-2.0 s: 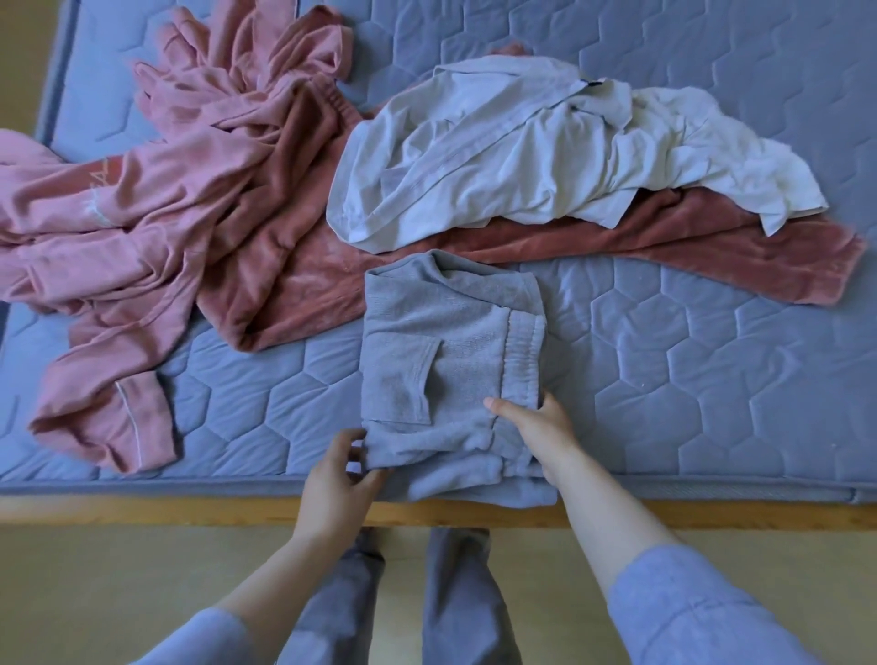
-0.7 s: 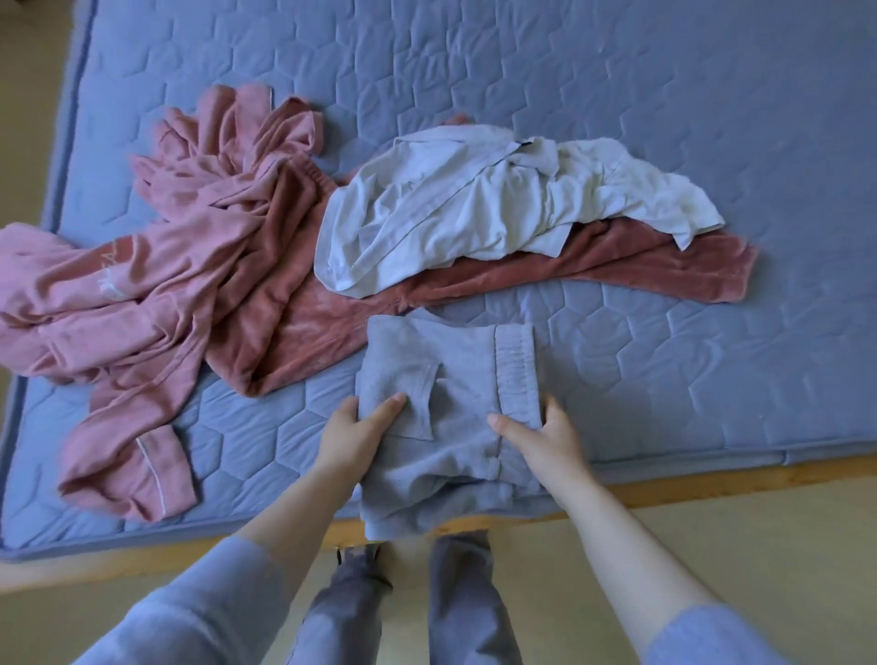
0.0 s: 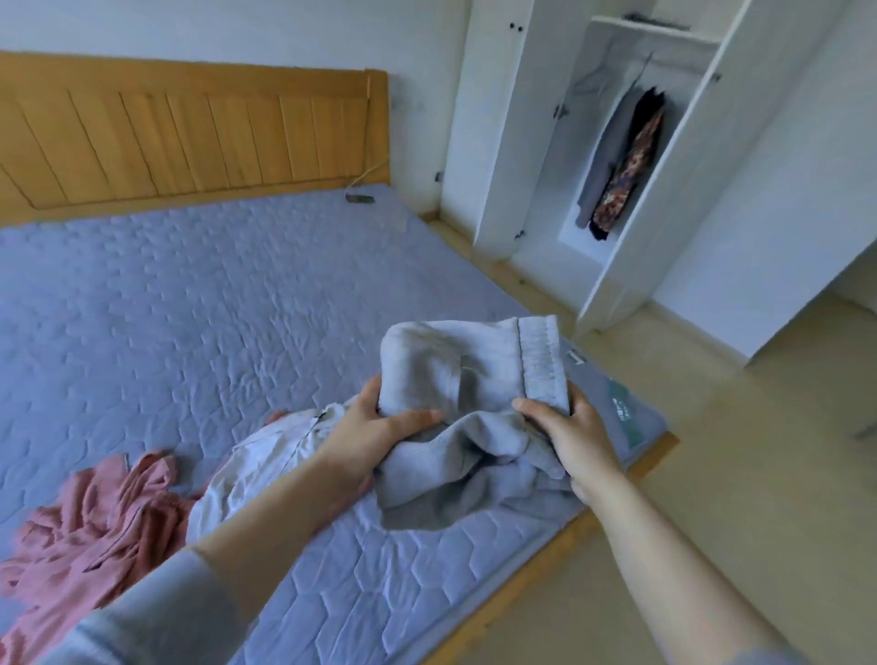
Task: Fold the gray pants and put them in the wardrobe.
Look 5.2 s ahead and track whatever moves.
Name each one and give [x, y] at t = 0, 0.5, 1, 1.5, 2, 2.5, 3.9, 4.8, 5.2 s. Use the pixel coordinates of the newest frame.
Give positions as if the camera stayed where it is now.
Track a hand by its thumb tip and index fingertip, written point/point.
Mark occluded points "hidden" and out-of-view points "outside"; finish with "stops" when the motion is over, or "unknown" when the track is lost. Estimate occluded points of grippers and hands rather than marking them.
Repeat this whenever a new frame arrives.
gray pants: [476, 422] outside outside outside outside outside [642, 76] [581, 45] [597, 33]
left hand: [447, 418]/[420, 378] outside/[815, 230] outside outside outside outside [656, 54]/[644, 47] [581, 28]/[572, 23] [589, 21]/[586, 17]
right hand: [514, 399]/[524, 377] outside outside outside outside outside [662, 57]/[664, 43] [593, 30]/[596, 21] [608, 21]/[616, 7]

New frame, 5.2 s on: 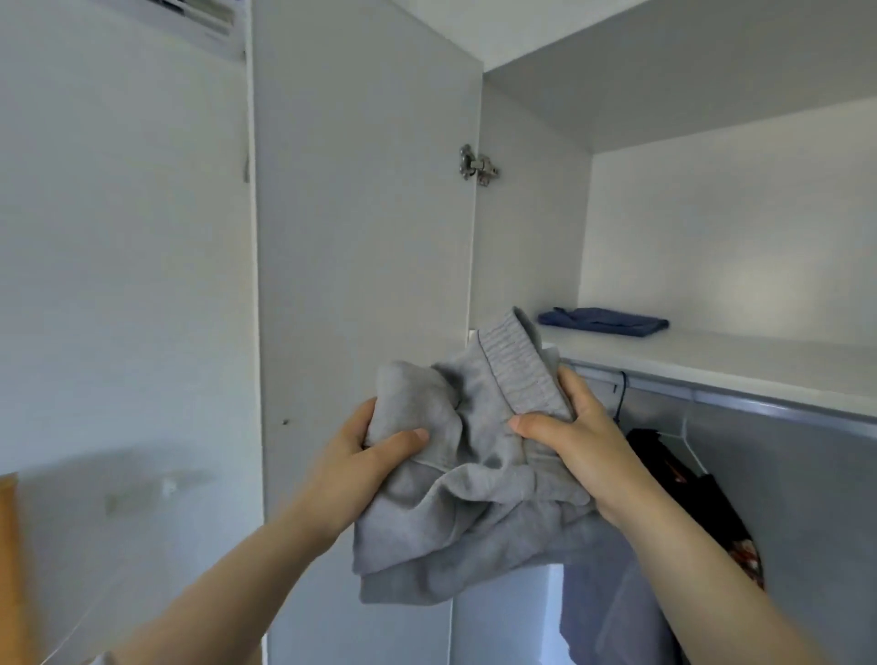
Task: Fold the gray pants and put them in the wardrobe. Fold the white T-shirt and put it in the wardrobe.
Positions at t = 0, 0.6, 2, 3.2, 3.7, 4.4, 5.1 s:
gray pants: [473, 462] [586, 306] [602, 317] [598, 308] [598, 308] hidden hidden
left hand: [423, 431]/[415, 405] [555, 283]/[548, 273] [575, 299]/[564, 305] [618, 276]/[614, 269] [666, 279]/[685, 270] unknown
right hand: [508, 414]/[521, 365] [617, 277]/[624, 245] [624, 304]/[619, 312] [647, 277]/[659, 272] [747, 279]/[749, 271] unknown

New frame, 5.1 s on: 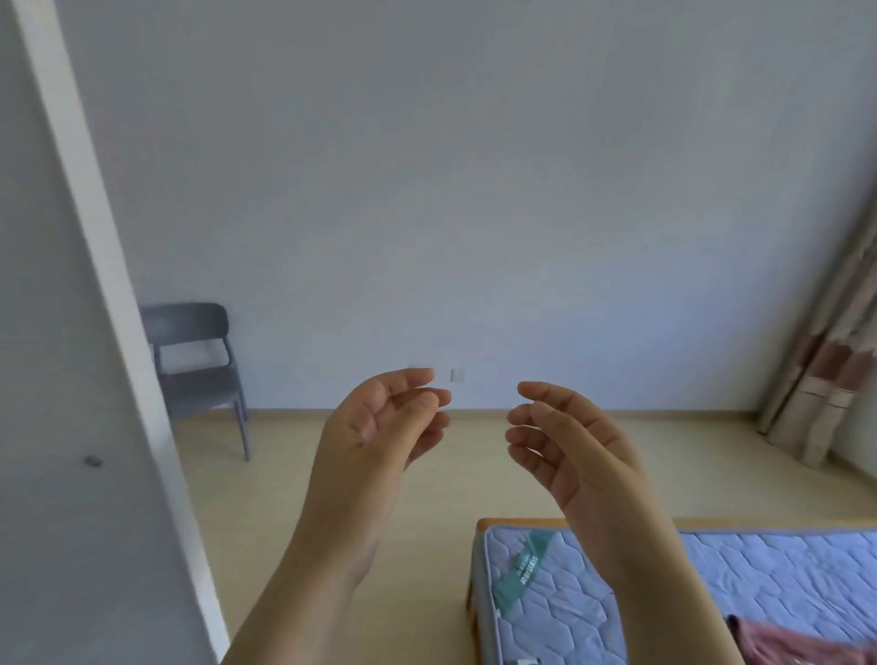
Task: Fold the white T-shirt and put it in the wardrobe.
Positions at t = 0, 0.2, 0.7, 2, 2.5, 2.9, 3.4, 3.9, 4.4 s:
left hand: [423, 400]/[433, 378] [447, 379]/[456, 363] [501, 316]/[507, 309] [499, 259]/[503, 256] [548, 254]/[552, 252] [588, 261]/[591, 259] [670, 276]/[674, 274] [741, 290]/[745, 289] [813, 312]/[818, 311]
right hand: [535, 412]/[518, 392] [540, 397]/[529, 382] [553, 316]/[546, 307] [528, 267]/[528, 262] [576, 266]/[575, 261] [602, 271]/[605, 267] [686, 286]/[689, 283] [750, 304]/[755, 302] [814, 329]/[818, 328]

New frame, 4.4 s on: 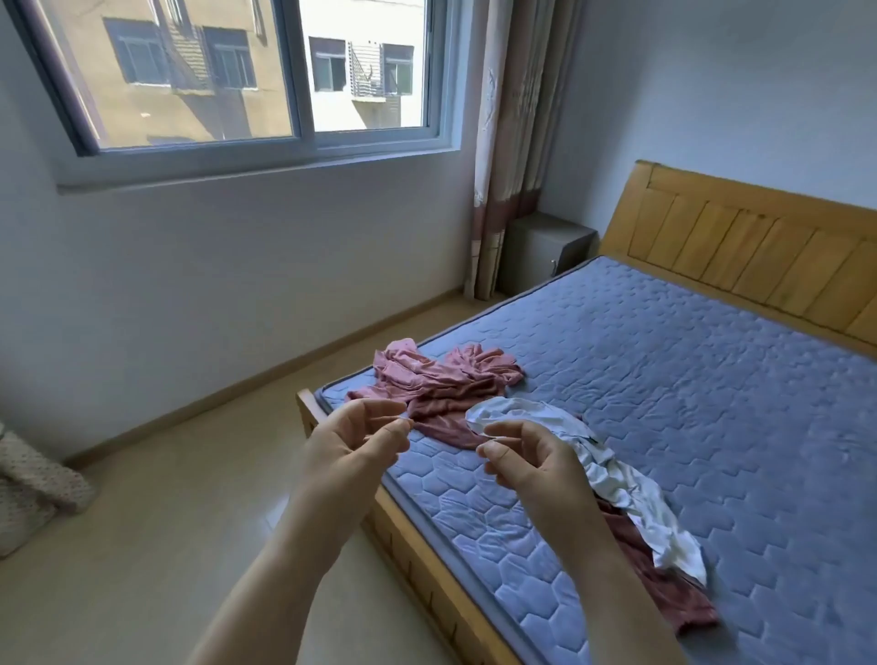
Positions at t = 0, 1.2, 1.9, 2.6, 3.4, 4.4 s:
white T-shirt: [596, 463] [596, 463] [596, 463] [596, 463] [557, 433] [552, 389]
left hand: [404, 424]/[408, 412] [473, 298]/[477, 296] [492, 331]/[496, 328] [465, 383]/[468, 383] [476, 411]/[478, 410] [499, 387]/[485, 377]
right hand: [487, 444]/[484, 434] [523, 336]/[523, 331] [541, 371]/[540, 367] [518, 408]/[522, 407] [523, 426]/[525, 429] [525, 391]/[535, 403]

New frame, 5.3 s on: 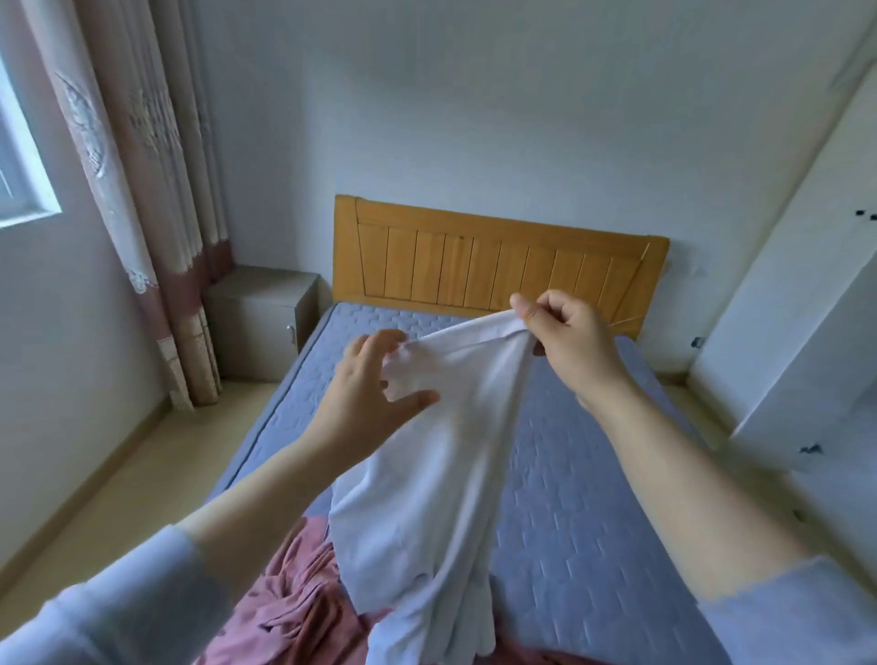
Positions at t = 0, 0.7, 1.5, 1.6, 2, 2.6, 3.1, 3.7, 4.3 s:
white T-shirt: [432, 487] [438, 436] [420, 411] [423, 414] [481, 463] [478, 462] [420, 435] [437, 458] [485, 479]
left hand: [433, 395]/[412, 354] [413, 358]/[405, 386] [401, 229]/[413, 247] [386, 239]/[399, 252] [479, 381]/[455, 320] [505, 341]/[506, 335] [449, 246]/[442, 238] [371, 264]/[374, 294] [476, 329]/[467, 340]
right hand: [514, 295]/[537, 331] [499, 182]/[502, 179] [502, 416]/[505, 437] [515, 376]/[507, 398] [473, 252]/[463, 270] [531, 238]/[520, 234] [496, 395]/[503, 376] [538, 292]/[532, 308] [488, 277]/[487, 287]

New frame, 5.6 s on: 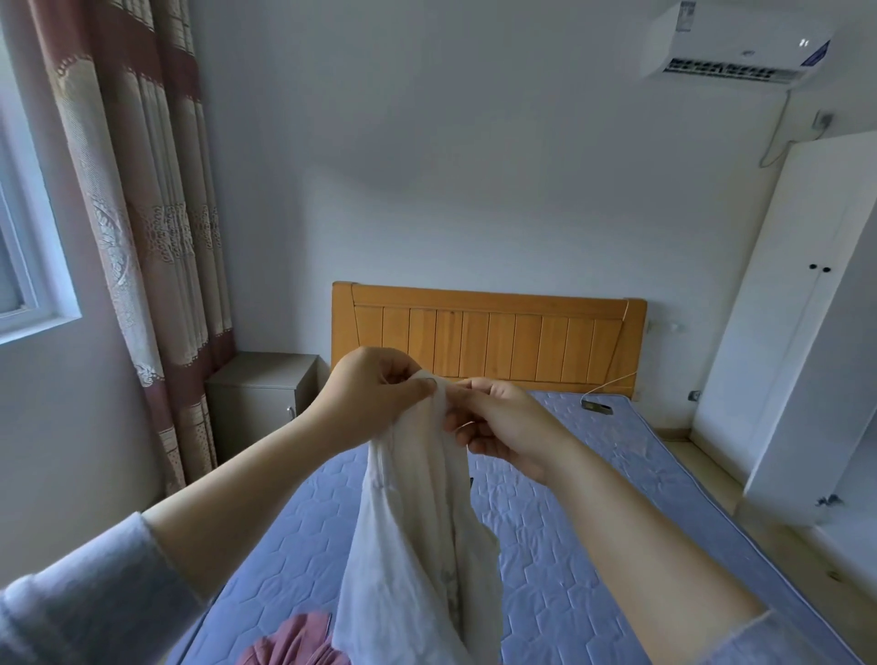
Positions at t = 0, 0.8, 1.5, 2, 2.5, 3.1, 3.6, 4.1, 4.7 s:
white T-shirt: [418, 542] [380, 529] [420, 506] [410, 522] [405, 512] [352, 487] [400, 524] [447, 515] [462, 548]
left hand: [431, 377]/[419, 398] [330, 329]/[333, 343] [311, 334]/[310, 351] [416, 378]/[413, 381] [409, 350]/[416, 357] [353, 290]/[352, 303] [316, 339]/[321, 353] [380, 321]/[385, 337] [347, 358]/[348, 371]
right hand: [444, 384]/[435, 399] [492, 478]/[501, 492] [523, 363]/[520, 364] [431, 338]/[436, 340] [437, 358]/[429, 349] [425, 514]/[424, 515] [510, 420]/[522, 443] [570, 405]/[578, 416] [567, 453]/[575, 474]

